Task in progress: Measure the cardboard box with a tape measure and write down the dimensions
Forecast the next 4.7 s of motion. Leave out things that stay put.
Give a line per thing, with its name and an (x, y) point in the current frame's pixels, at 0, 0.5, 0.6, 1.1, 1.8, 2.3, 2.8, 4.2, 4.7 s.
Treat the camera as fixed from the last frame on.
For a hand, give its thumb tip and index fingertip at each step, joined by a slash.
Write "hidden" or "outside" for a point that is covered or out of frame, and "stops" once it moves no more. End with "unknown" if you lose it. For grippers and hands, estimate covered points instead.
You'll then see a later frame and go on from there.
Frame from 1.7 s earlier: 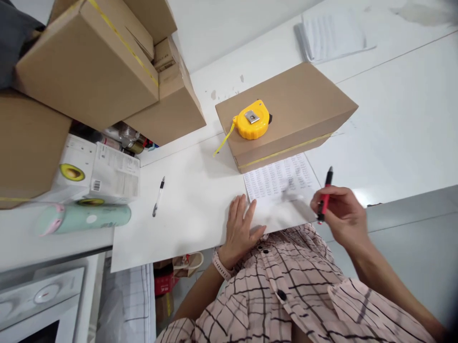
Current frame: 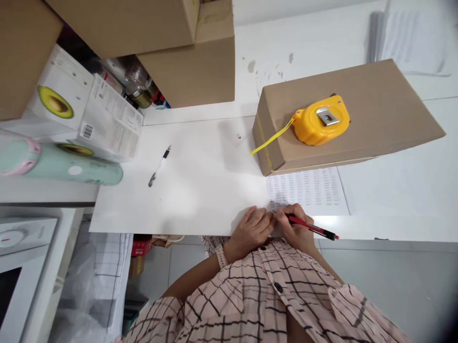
red and black pen: (308, 226) (305, 225) (306, 225) (306, 224) (307, 223) (307, 224) (309, 224) (318, 223) (311, 220)
left hand: (271, 229)/(276, 218) (271, 230)/(276, 219) (271, 229)/(276, 219) (273, 231)/(275, 218) (276, 236)/(278, 219) (277, 236)/(278, 219) (277, 237)/(278, 219) (277, 239)/(277, 220) (278, 241)/(277, 220)

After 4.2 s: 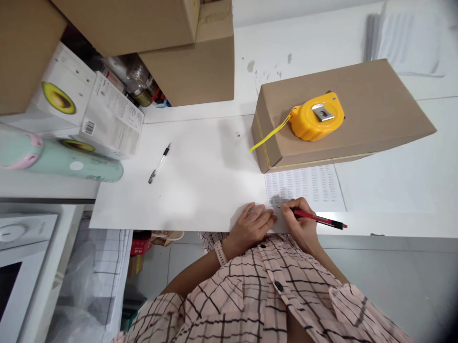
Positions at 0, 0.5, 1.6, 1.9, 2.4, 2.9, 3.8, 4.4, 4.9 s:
yellow tape measure: (317, 116) (317, 116) (317, 116) (317, 116) (317, 116) (317, 116) (352, 154) (235, 116) (243, 117)
red and black pen: (315, 218) (308, 215) (307, 216) (309, 215) (326, 219) (331, 197) (389, 208) stops
left hand: (275, 235)/(275, 217) (276, 236)/(275, 216) (276, 236)/(276, 216) (276, 236)/(276, 217) (278, 237)/(274, 217) (282, 231)/(277, 214) (414, 140)/(354, 115) (246, 92)/(232, 97) (249, 94)/(244, 103)
right hand: (281, 204)/(286, 210) (280, 204)/(287, 213) (279, 205)/(286, 213) (279, 204)/(286, 213) (303, 200)/(305, 197) (344, 193)/(337, 173) outside/(389, 138) (425, 60)/(432, 73) (388, 79)/(377, 92)

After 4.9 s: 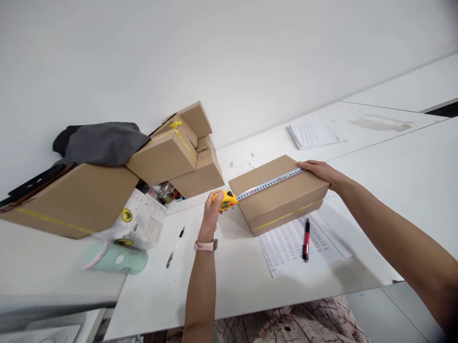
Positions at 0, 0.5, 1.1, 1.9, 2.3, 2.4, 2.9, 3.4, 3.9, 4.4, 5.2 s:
yellow tape measure: (227, 200) (227, 201) (314, 232) (312, 245) (254, 253) (251, 241) (266, 245) (297, 258) (296, 230) (297, 227) (233, 247)
brown cardboard box with yellow tape: (279, 193) (279, 193) (279, 193) (279, 193) (278, 193) (275, 191) (267, 184) (266, 185) (267, 186) (267, 187) (269, 198)
left hand: (221, 193)/(223, 194) (225, 198)/(225, 196) (323, 226)/(312, 223) (321, 250)/(305, 231) (263, 257)/(252, 237) (257, 245)/(248, 227) (276, 252)/(264, 225) (312, 267)/(294, 246) (309, 234)/(291, 215) (309, 228)/(293, 214) (243, 255)/(221, 231)
right hand: (293, 165)/(296, 169) (294, 163)/(307, 170) (246, 166)/(259, 168) (259, 154)/(260, 159) (320, 167)/(308, 169) (309, 167)/(302, 165) (279, 155)/(270, 157) (278, 160)/(258, 157) (276, 161)/(259, 160) (279, 161)/(260, 161) (278, 171)/(278, 163)

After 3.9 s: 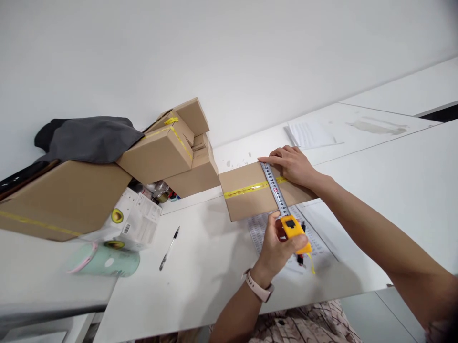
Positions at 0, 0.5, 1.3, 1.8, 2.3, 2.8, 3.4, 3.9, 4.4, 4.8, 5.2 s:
yellow tape measure: (295, 233) (296, 231) (229, 251) (223, 236) (242, 267) (279, 276) (239, 200) (243, 199) (266, 199) stops
brown cardboard box with yellow tape: (266, 188) (266, 189) (268, 200) (265, 194) (254, 199) (254, 199) (254, 199) (256, 195) (278, 193) stops
red and black pen: (301, 246) (301, 246) (301, 246) (301, 246) (301, 246) (301, 246) (300, 228) (311, 230) (328, 256) (331, 249) (308, 260)
left hand: (310, 240)/(290, 219) (309, 234)/(293, 217) (240, 262)/(218, 234) (224, 237)/(217, 222) (253, 280)/(236, 244) (291, 299)/(273, 245) (245, 206)/(241, 189) (250, 206)/(246, 189) (273, 208)/(270, 191) (280, 216)/(274, 195) (307, 315)/(299, 287)
right hand: (276, 162)/(258, 160) (279, 162)/(259, 161) (279, 172)/(278, 164) (307, 184)/(305, 181) (310, 195)/(295, 188) (301, 241)/(290, 245) (299, 224)/(294, 221) (316, 239)/(312, 226) (331, 266)/(328, 253) (337, 261)/(334, 248) (320, 264)/(308, 253)

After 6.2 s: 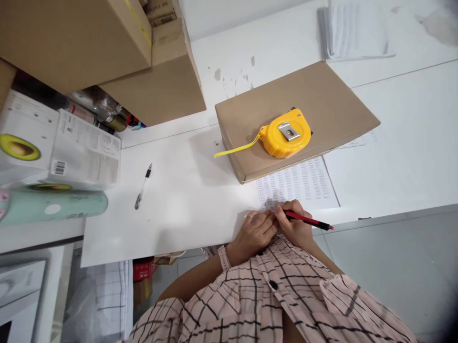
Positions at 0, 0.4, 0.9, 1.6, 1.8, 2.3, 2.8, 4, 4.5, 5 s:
red and black pen: (303, 218) (302, 218) (302, 218) (303, 218) (303, 217) (303, 217) (305, 218) (305, 217) (304, 218) (319, 218)
right hand: (275, 206)/(282, 215) (274, 206)/(282, 214) (274, 206)/(282, 215) (275, 206)/(283, 214) (275, 206)/(282, 215) (276, 206)/(283, 215) (276, 205)/(283, 214) (276, 205)/(284, 215) (277, 205)/(285, 214) (286, 203)/(292, 210)

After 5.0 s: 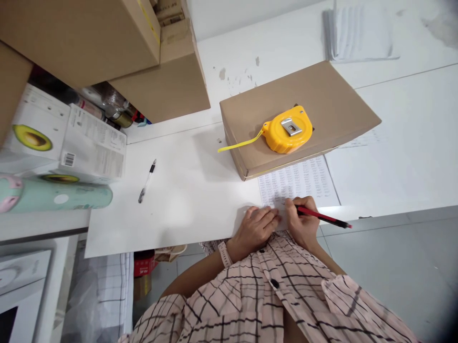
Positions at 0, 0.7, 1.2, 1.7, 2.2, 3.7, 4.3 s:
yellow tape measure: (288, 130) (288, 130) (307, 145) (278, 140) (202, 141) (351, 189) (350, 193)
red and black pen: (319, 215) (334, 183) outside stops
left hand: (275, 228)/(279, 217) (288, 212)/(287, 200) (335, 138)/(298, 101) (296, 125)/(261, 110) (198, 125)/(196, 127) (419, 196)/(349, 175) (419, 215)/(355, 181)
right hand: (287, 200)/(293, 207) (340, 180)/(333, 162) (399, 152)/(380, 140) (422, 67)/(394, 67) (342, 77)/(341, 83) (269, 73)/(281, 86) (292, 41)/(287, 68)

